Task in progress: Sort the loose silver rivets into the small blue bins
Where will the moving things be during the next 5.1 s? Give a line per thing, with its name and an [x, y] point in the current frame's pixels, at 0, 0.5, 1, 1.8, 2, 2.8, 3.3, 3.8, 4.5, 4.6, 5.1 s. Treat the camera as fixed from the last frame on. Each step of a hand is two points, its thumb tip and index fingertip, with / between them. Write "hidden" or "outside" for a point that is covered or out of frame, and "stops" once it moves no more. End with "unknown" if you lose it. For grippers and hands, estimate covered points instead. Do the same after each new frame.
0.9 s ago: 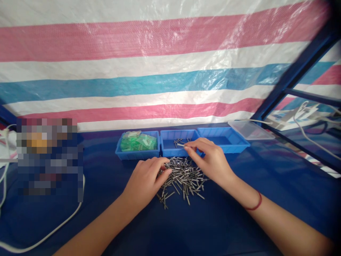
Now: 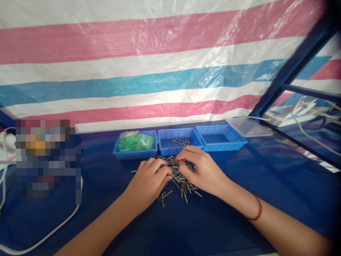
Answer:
left hand: [170, 179]/[169, 180] [168, 169]/[168, 169] [165, 168]/[164, 169] [174, 183]/[173, 186] [168, 168]/[170, 170] [169, 169]/[168, 167] [167, 169]/[164, 172] [162, 187]/[169, 192] [165, 168]/[167, 170] [165, 168]/[167, 170] [169, 172]/[169, 172]
right hand: [181, 162]/[176, 165] [174, 165]/[172, 168] [174, 165]/[170, 167] [183, 160]/[181, 165] [174, 175]/[172, 175] [172, 169]/[174, 167] [173, 168]/[171, 168] [185, 145]/[184, 140] [172, 171]/[173, 172] [172, 170]/[173, 173] [175, 168]/[173, 170]

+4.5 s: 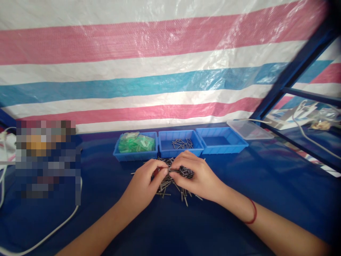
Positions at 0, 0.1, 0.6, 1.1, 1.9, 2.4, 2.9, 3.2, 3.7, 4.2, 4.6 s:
silver rivet: [169, 169] [169, 169] [170, 170] [170, 171] [170, 169] [169, 169] [183, 145] hidden hidden hidden hidden
left hand: [166, 170]/[168, 173] [166, 170]/[168, 172] [169, 174]/[170, 175] [165, 171]/[166, 175] [168, 173]/[170, 168] [166, 171]/[168, 170] [167, 176]/[168, 170] [163, 197]/[162, 192] [157, 186]/[159, 187] [157, 187]/[161, 187] [166, 175]/[164, 173]
right hand: [173, 173]/[174, 175] [172, 173]/[174, 175] [176, 170]/[174, 173] [175, 174]/[173, 175] [173, 172]/[173, 177] [171, 176]/[171, 176] [185, 151]/[187, 153] [179, 169]/[178, 170] [169, 192]/[169, 192] [170, 183]/[171, 187] [173, 173]/[173, 177]

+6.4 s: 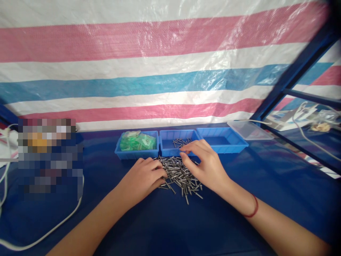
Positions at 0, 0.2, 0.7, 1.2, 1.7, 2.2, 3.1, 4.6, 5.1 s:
left hand: [165, 181]/[165, 180] [165, 177]/[162, 179] [168, 181]/[166, 184] [166, 169]/[168, 170] [167, 168]/[167, 169] [170, 180]/[171, 182] [168, 170]/[170, 167] [155, 174]/[160, 177] [157, 180]/[153, 183]
right hand: [183, 155]/[181, 155] [182, 158]/[180, 161] [178, 164]/[176, 169] [173, 168]/[176, 171] [176, 167]/[172, 168] [190, 143]/[190, 146] [175, 173]/[173, 177] [179, 178]/[178, 184] [177, 182]/[174, 187]

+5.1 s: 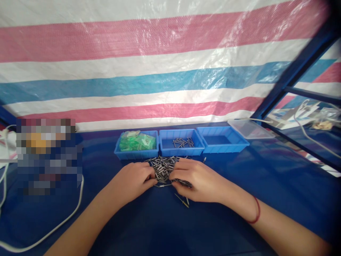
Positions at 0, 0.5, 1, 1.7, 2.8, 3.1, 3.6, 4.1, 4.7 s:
silver rivet: [166, 185] [165, 169] [168, 169] [184, 142] hidden hidden hidden hidden hidden
left hand: [157, 180]/[153, 184] [165, 170]/[161, 174] [168, 171]/[163, 176] [161, 177]/[159, 181] [158, 180]/[158, 181] [157, 182]/[158, 184] [159, 181]/[160, 185] [166, 169]/[167, 170] [168, 170]/[167, 170]
right hand: [177, 182]/[174, 187] [170, 173]/[169, 175] [174, 171]/[170, 172] [188, 146]/[187, 144] [179, 161]/[174, 159] [179, 162]/[174, 161] [178, 163]/[173, 162] [173, 171]/[173, 171] [178, 169]/[174, 170]

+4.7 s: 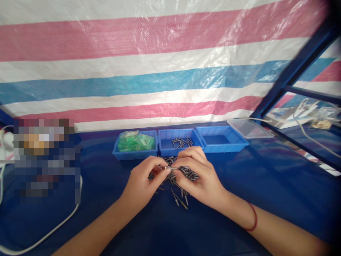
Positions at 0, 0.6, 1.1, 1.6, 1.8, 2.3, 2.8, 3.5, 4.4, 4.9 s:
silver rivet: hidden hidden hidden [167, 168] [167, 171] [179, 142] hidden hidden hidden hidden
left hand: [167, 170]/[166, 170] [159, 178]/[161, 181] [162, 178]/[161, 182] [166, 171]/[167, 173] [168, 175]/[165, 179] [165, 172]/[166, 169] [160, 178]/[161, 178] [161, 173]/[160, 177] [166, 168]/[167, 168] [167, 172]/[171, 170]
right hand: [177, 170]/[173, 171] [186, 146]/[185, 144] [177, 164]/[174, 163] [173, 170]/[171, 170] [173, 171]/[169, 170] [185, 147]/[183, 145] [183, 154]/[179, 152] [178, 163]/[173, 163] [171, 172]/[170, 175] [176, 170]/[178, 175]

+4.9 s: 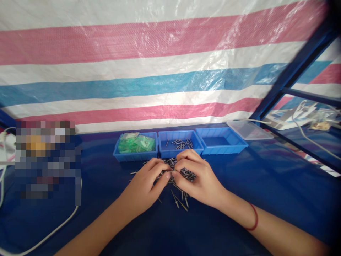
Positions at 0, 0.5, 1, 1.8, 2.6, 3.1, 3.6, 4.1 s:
silver rivet: hidden hidden hidden hidden [167, 167] [167, 168] [179, 146] hidden
left hand: [167, 173]/[171, 172] [156, 180]/[154, 182] [155, 176]/[153, 179] [160, 170]/[161, 174] [165, 170]/[165, 172] [162, 168]/[165, 171] [168, 177]/[172, 169] [168, 182]/[169, 184]
right hand: [176, 171]/[178, 176] [184, 150]/[184, 150] [178, 163]/[175, 160] [173, 173]/[169, 172] [169, 173]/[171, 177] [170, 173]/[176, 177] [185, 148]/[185, 149] [194, 195]/[188, 200]

